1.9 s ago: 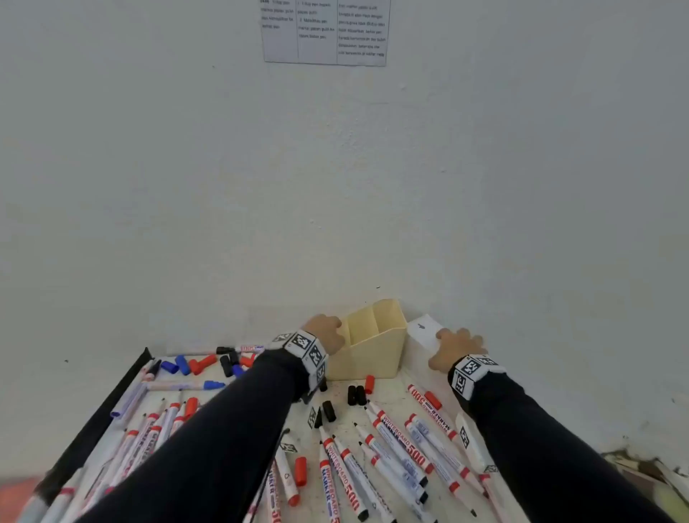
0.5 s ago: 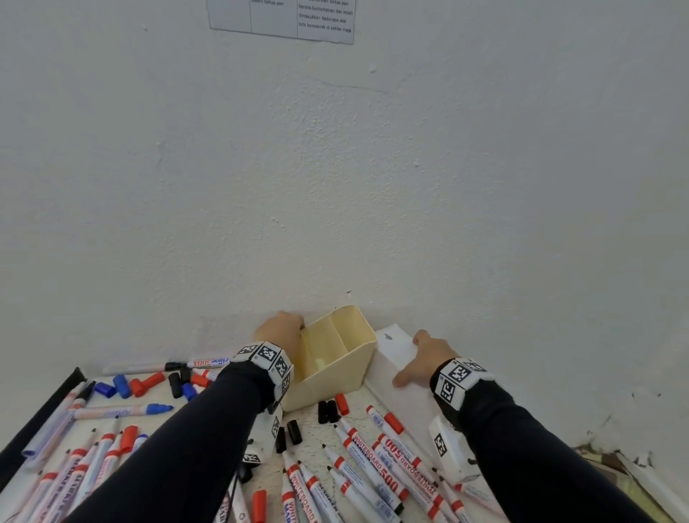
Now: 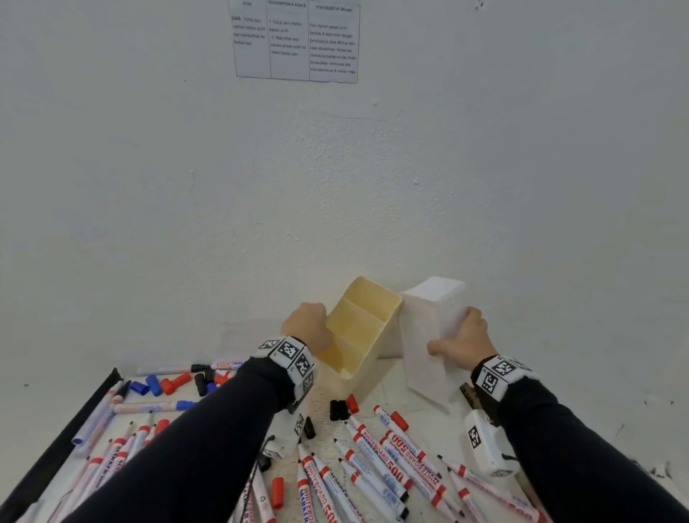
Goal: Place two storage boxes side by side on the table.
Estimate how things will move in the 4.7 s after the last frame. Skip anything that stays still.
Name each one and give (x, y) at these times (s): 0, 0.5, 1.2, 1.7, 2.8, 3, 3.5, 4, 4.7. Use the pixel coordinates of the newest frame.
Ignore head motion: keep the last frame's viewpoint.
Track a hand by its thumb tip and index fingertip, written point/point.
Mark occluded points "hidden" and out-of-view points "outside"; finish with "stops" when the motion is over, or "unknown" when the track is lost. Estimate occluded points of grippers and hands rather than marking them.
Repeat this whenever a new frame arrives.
cream three-compartment storage box: (357, 329) (375, 352) (373, 355) (368, 356) (372, 351) (385, 354) (370, 361) stops
white tiered storage box: (432, 338) (443, 352) (431, 344) (430, 341) (429, 360) (440, 352) (436, 351) (421, 332) (424, 330)
left hand: (321, 327)/(320, 324) (348, 354)/(348, 351) (346, 359)/(347, 354) (341, 359)/(341, 354) (344, 360)/(347, 357) (356, 362)/(360, 357) (342, 364)/(343, 360) (345, 364)/(343, 338) (336, 355)/(342, 345)
right hand: (430, 349)/(464, 315) (458, 382)/(450, 352) (411, 347)/(473, 310) (411, 330)/(455, 315) (454, 357)/(449, 344) (460, 358)/(458, 344) (459, 352)/(463, 330) (396, 354)/(449, 315) (403, 344)/(448, 320)

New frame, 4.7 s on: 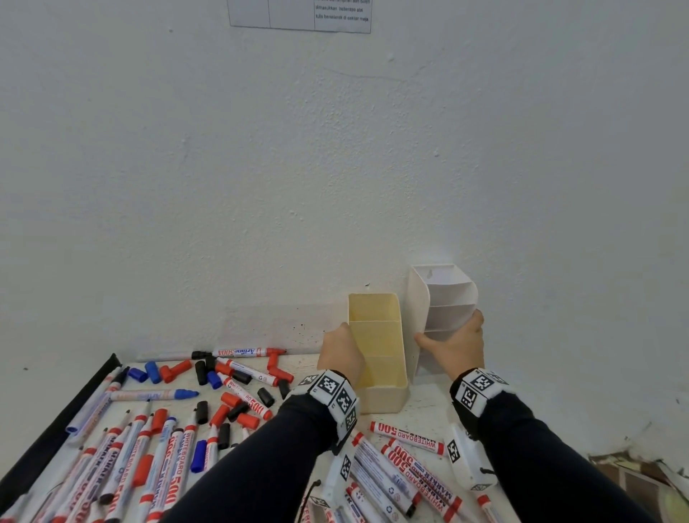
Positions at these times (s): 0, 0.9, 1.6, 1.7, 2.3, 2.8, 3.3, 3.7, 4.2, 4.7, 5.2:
cream three-compartment storage box: (378, 352) (375, 351) (397, 352) (391, 350) (398, 351) (400, 354) (371, 350) (384, 352) stops
white tiered storage box: (441, 320) (446, 319) (457, 320) (452, 320) (447, 316) (451, 318) (437, 320) stops
left hand: (344, 346)/(350, 335) (348, 341)/(353, 339) (368, 338)/(375, 333) (360, 337)/(366, 336) (380, 370)/(358, 333) (375, 381)/(372, 346) (347, 366)/(341, 349) (361, 350)/(346, 333) (361, 358)/(364, 338) (365, 356)/(365, 335) (420, 411)/(426, 405)
right hand: (418, 336)/(468, 310) (423, 334)/(473, 308) (434, 335)/(483, 310) (428, 336)/(479, 309) (424, 336)/(475, 307) (425, 334)/(477, 307) (418, 337)/(469, 306) (409, 336)/(462, 307) (412, 334)/(468, 310) (411, 337)/(466, 305) (452, 423)/(456, 416)

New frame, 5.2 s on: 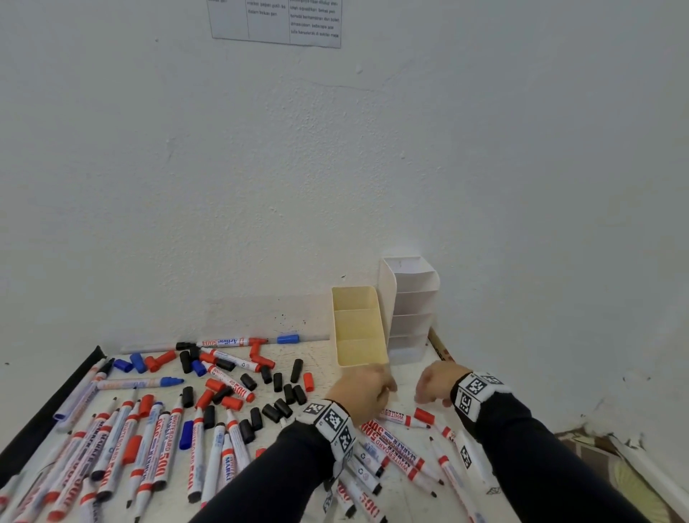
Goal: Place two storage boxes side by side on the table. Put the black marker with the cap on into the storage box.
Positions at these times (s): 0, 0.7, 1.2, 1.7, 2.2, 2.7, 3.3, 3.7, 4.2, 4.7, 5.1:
red whiteboard marker: (391, 415) (382, 404) (354, 384) (319, 385) (309, 373) (359, 312) (370, 337) stops
red marker cap: (424, 416) (428, 375) (399, 368) (347, 369) (320, 353) (375, 293) (386, 328) stops
black whiteboard marker: hidden hidden (295, 522) (295, 522) (295, 522) (285, 482) (191, 436) (160, 434) (156, 440) (172, 420) (181, 428)
left hand: (389, 386)/(395, 382) (365, 400)/(371, 390) (327, 392)/(340, 376) (329, 388)/(323, 392) (313, 377)/(318, 390) (296, 457)/(270, 430) (241, 394)/(236, 397) (218, 397)/(213, 395) (216, 398)/(206, 400) (216, 408)/(210, 400) (219, 415)/(214, 404)
right hand: (418, 397)/(423, 392) (420, 380)/(416, 369) (397, 369)/(391, 366) (346, 346)/(347, 378) (313, 333)/(315, 350) (366, 295)/(366, 286) (306, 346)/(303, 348) (300, 376)/(302, 383) (297, 383)/(290, 367) (286, 400)/(281, 395) (286, 400)/(288, 401)

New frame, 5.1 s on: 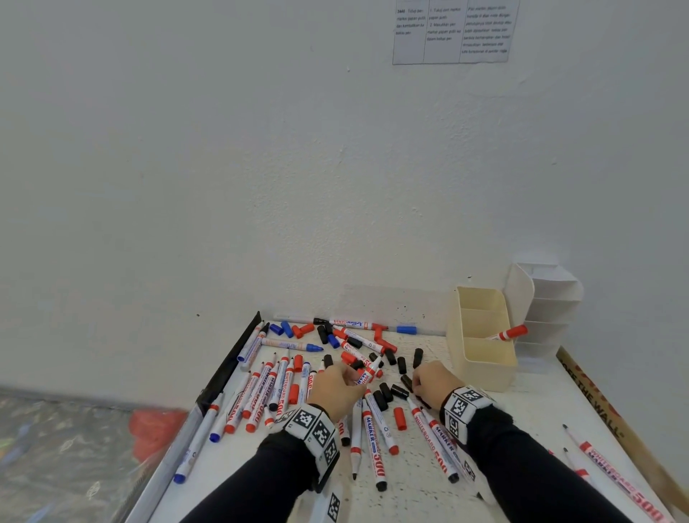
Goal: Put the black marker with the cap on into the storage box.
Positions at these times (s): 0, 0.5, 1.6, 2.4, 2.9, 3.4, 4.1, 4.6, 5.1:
black whiteboard marker: (367, 376) (373, 402) (435, 460) (514, 330) (487, 298) hidden hidden hidden hidden
black marker cap: (407, 382) (416, 367) hidden (525, 300) (493, 288) (465, 303) (464, 297) stops
black whiteboard marker: (433, 440) (433, 440) (433, 440) (433, 440) (417, 403) (373, 348) (360, 366) (367, 376) (380, 378)
black marker cap: hidden hidden hidden hidden hidden hidden (410, 384) (389, 350) (397, 359)
left hand: (364, 380)/(358, 371) (367, 397)/(366, 388) (427, 414)/(425, 427) (435, 418)/(430, 418) (427, 394)/(421, 389) (380, 348)/(374, 342) (364, 367)/(361, 354) (358, 378)/(355, 367) (389, 386)/(382, 375)
right hand: (415, 381)/(414, 383) (417, 368)/(411, 356) (441, 380)/(452, 421) (526, 298)/(521, 289) (495, 289)/(489, 279) (463, 310)/(460, 300) (409, 389)/(404, 378) (390, 352)/(382, 342) (392, 336)/(396, 370)

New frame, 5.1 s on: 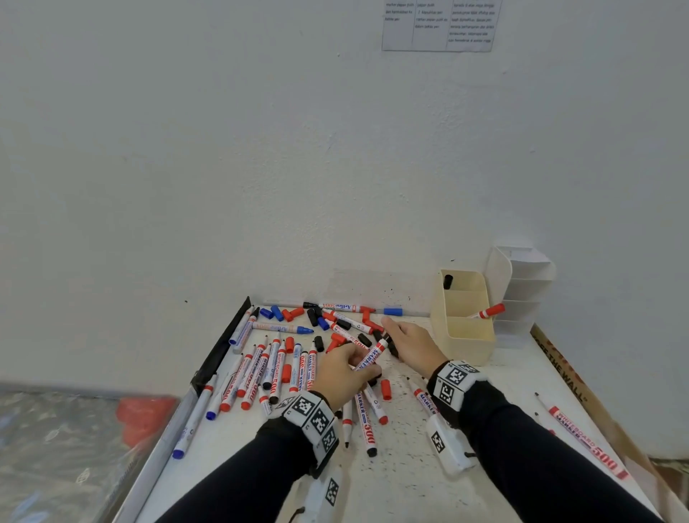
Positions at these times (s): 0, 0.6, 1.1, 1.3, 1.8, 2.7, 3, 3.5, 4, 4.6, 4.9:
black whiteboard marker: (369, 357) (430, 356) (489, 268) (474, 278) hidden hidden hidden hidden hidden hidden hidden
black marker cap: (386, 336) (439, 320) (502, 254) (486, 268) (449, 285) stops
black whiteboard marker: (440, 424) (440, 424) (440, 427) (424, 395) (375, 327) (348, 344) (352, 348) (373, 351) (387, 340) (472, 262) (468, 277)
black marker cap: hidden hidden hidden hidden hidden (404, 332) (381, 333) (391, 334) (402, 326) (487, 244) (481, 262)
left hand: (379, 361)/(372, 352) (426, 341)/(427, 366) (437, 399)/(416, 405) (422, 364)/(414, 375) (380, 323)/(375, 327) (350, 349)/(350, 335) (350, 351)/(352, 339) (385, 348)/(381, 344) (392, 334)/(401, 350) (365, 367)/(356, 361) (376, 365)/(360, 357)
right hand: (381, 316)/(385, 347) (432, 303)/(435, 320) (501, 254)/(498, 247) (486, 269)/(480, 258) (459, 292)/(452, 279) (402, 336)/(399, 322) (383, 335)/(370, 327) (386, 312)/(398, 340) (397, 308)/(401, 327) (483, 246)/(483, 239) (479, 262)/(475, 252)

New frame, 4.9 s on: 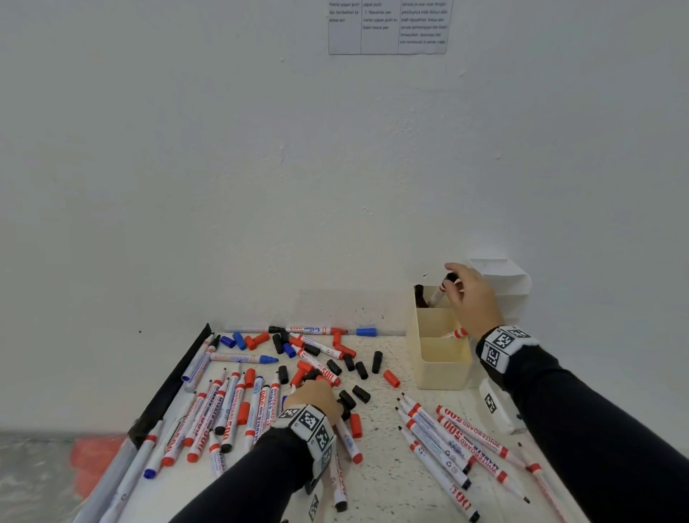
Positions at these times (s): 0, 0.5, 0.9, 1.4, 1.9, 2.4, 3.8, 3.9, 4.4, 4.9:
black marker cap: (450, 278) (429, 302) stops
red whiteboard marker: (347, 437) (332, 414) (309, 357) (300, 396) (321, 436) (333, 452) (345, 407) (356, 389) (449, 304) (428, 332)
red marker cap: (355, 425) (355, 425) (355, 425) (354, 425) (370, 412) (361, 435) (374, 375) (386, 362) (474, 291) (439, 322)
whiteboard marker with black end: hidden hidden hidden hidden hidden (267, 422) (267, 422) (267, 422) (269, 414) (293, 394)
left hand: (342, 398)/(326, 389) (336, 379)/(328, 393) (317, 350)/(307, 358) (301, 392)/(297, 392) (312, 436)/(314, 428) (336, 457)/(331, 445) (227, 461)/(211, 483) (229, 453)/(212, 475) (259, 391)/(257, 387) (292, 383)/(285, 377)
right hand: (449, 279)/(444, 267) (431, 308)/(425, 297) (346, 400)/(360, 393) (354, 429)/(345, 415) (362, 420)/(355, 410) (355, 432)/(349, 434) (372, 362)/(367, 376) (386, 348)/(379, 358) (471, 290)/(468, 281) (434, 328)/(433, 317)

